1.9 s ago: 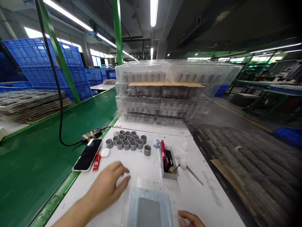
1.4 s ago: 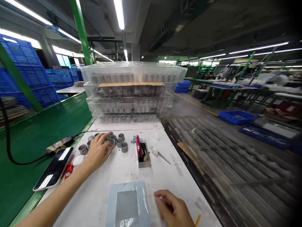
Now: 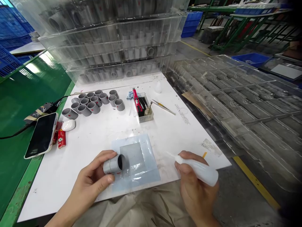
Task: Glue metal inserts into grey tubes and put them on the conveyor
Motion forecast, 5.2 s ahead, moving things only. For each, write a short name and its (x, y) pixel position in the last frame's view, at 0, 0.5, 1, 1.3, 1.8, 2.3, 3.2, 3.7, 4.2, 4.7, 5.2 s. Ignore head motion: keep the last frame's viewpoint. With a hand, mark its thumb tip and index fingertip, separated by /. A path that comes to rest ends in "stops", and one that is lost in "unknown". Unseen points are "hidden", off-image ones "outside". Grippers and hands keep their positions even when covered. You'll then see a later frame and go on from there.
grey tube with red mark: (114, 165) (121, 173) (123, 178) (123, 172) (122, 177) (121, 177) (121, 177) (121, 178) (121, 179) (121, 178) (123, 179)
white glue bottle: (198, 170) (199, 168) (184, 178) (179, 176) (179, 178) (169, 178) (165, 177) (166, 176) (165, 178) (166, 179) (170, 170)
left hand: (114, 170)/(114, 156) (119, 181)/(121, 166) (120, 183)/(120, 164) (120, 178)/(124, 166) (121, 181)/(123, 167) (118, 173)/(123, 166) (118, 175)/(124, 166) (117, 178)/(124, 166) (117, 178)/(124, 167) (117, 178)/(125, 166) (121, 188)/(127, 170)
right hand: (179, 162)/(180, 157) (198, 161)/(180, 162) (177, 175)/(165, 171) (178, 173)/(161, 169) (179, 177)/(162, 170) (167, 179)/(154, 170) (160, 178)/(151, 168) (163, 176)/(151, 168) (160, 179)/(150, 170) (163, 180)/(149, 173) (169, 169)/(154, 165)

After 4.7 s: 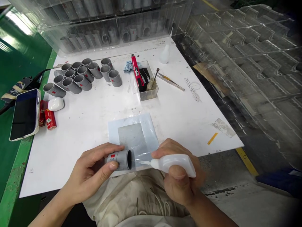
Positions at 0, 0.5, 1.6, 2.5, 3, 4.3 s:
white glue bottle: (175, 165) (179, 154) (179, 149) (174, 147) (178, 147) (172, 146)
left hand: (116, 160)/(123, 148) (121, 169)/(126, 152) (121, 172)/(125, 154) (120, 173)/(122, 156) (118, 168)/(122, 164) (118, 168)/(125, 151)
right hand: (172, 167)/(153, 158) (180, 153)/(160, 149) (185, 143)/(163, 150) (176, 142)/(159, 147) (181, 142)/(162, 146) (174, 140)/(157, 145)

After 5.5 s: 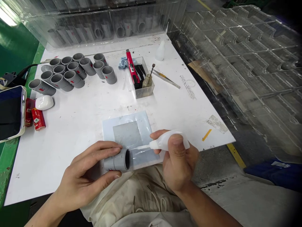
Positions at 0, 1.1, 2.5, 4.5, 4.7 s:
white glue bottle: (169, 141) (174, 143) (167, 138) (155, 77) (155, 77)
left hand: (115, 168)/(121, 150) (114, 165)/(115, 164) (115, 167)/(118, 166) unknown
right hand: (173, 134)/(153, 140) (179, 135)/(158, 144) (169, 130)/(151, 137) unknown

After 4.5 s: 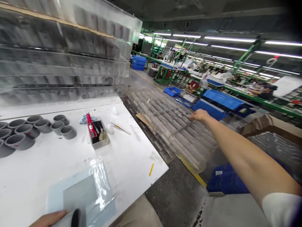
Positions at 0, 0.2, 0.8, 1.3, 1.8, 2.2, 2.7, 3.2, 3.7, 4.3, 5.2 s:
grey tube with red mark: hidden hidden hidden outside outside outside outside outside outside (54, 221) (63, 209)
round metal insert: hidden hidden (149, 132) (121, 166) (118, 169) (100, 192) (77, 219) (74, 222) (73, 224) (73, 209) (64, 210)

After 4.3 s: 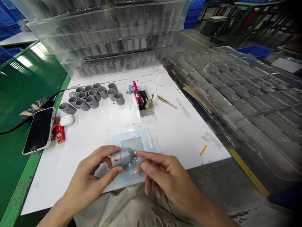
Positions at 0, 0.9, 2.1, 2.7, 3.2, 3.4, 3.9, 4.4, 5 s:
grey tube with red mark: (121, 158) (125, 153) (123, 152) (126, 159) (126, 161) (126, 161) (128, 162) (126, 158) (117, 167)
round metal insert: (133, 156) (126, 154) (123, 153) (127, 159) (126, 160) (126, 161) (126, 159) (126, 158) hidden
thin metal rod tool: (151, 100) (150, 100) (126, 143) (158, 92) (162, 121) (135, 157) (133, 156) (164, 116) (154, 96)
left hand: (119, 165)/(119, 148) (127, 158)/(121, 138) (128, 159)/(114, 131) (128, 164)/(118, 140) (130, 169)/(119, 141) (129, 170)/(120, 142) (131, 170)/(122, 143) (127, 163)/(119, 137) (110, 171)/(126, 154)
right hand: (140, 163)/(133, 152) (149, 100)/(153, 97) (130, 143)/(128, 143) (161, 86)/(162, 87) (164, 119)/(162, 115) (137, 150)/(138, 149) (137, 155)/(135, 157) (177, 110)/(173, 110) (159, 95)/(160, 97)

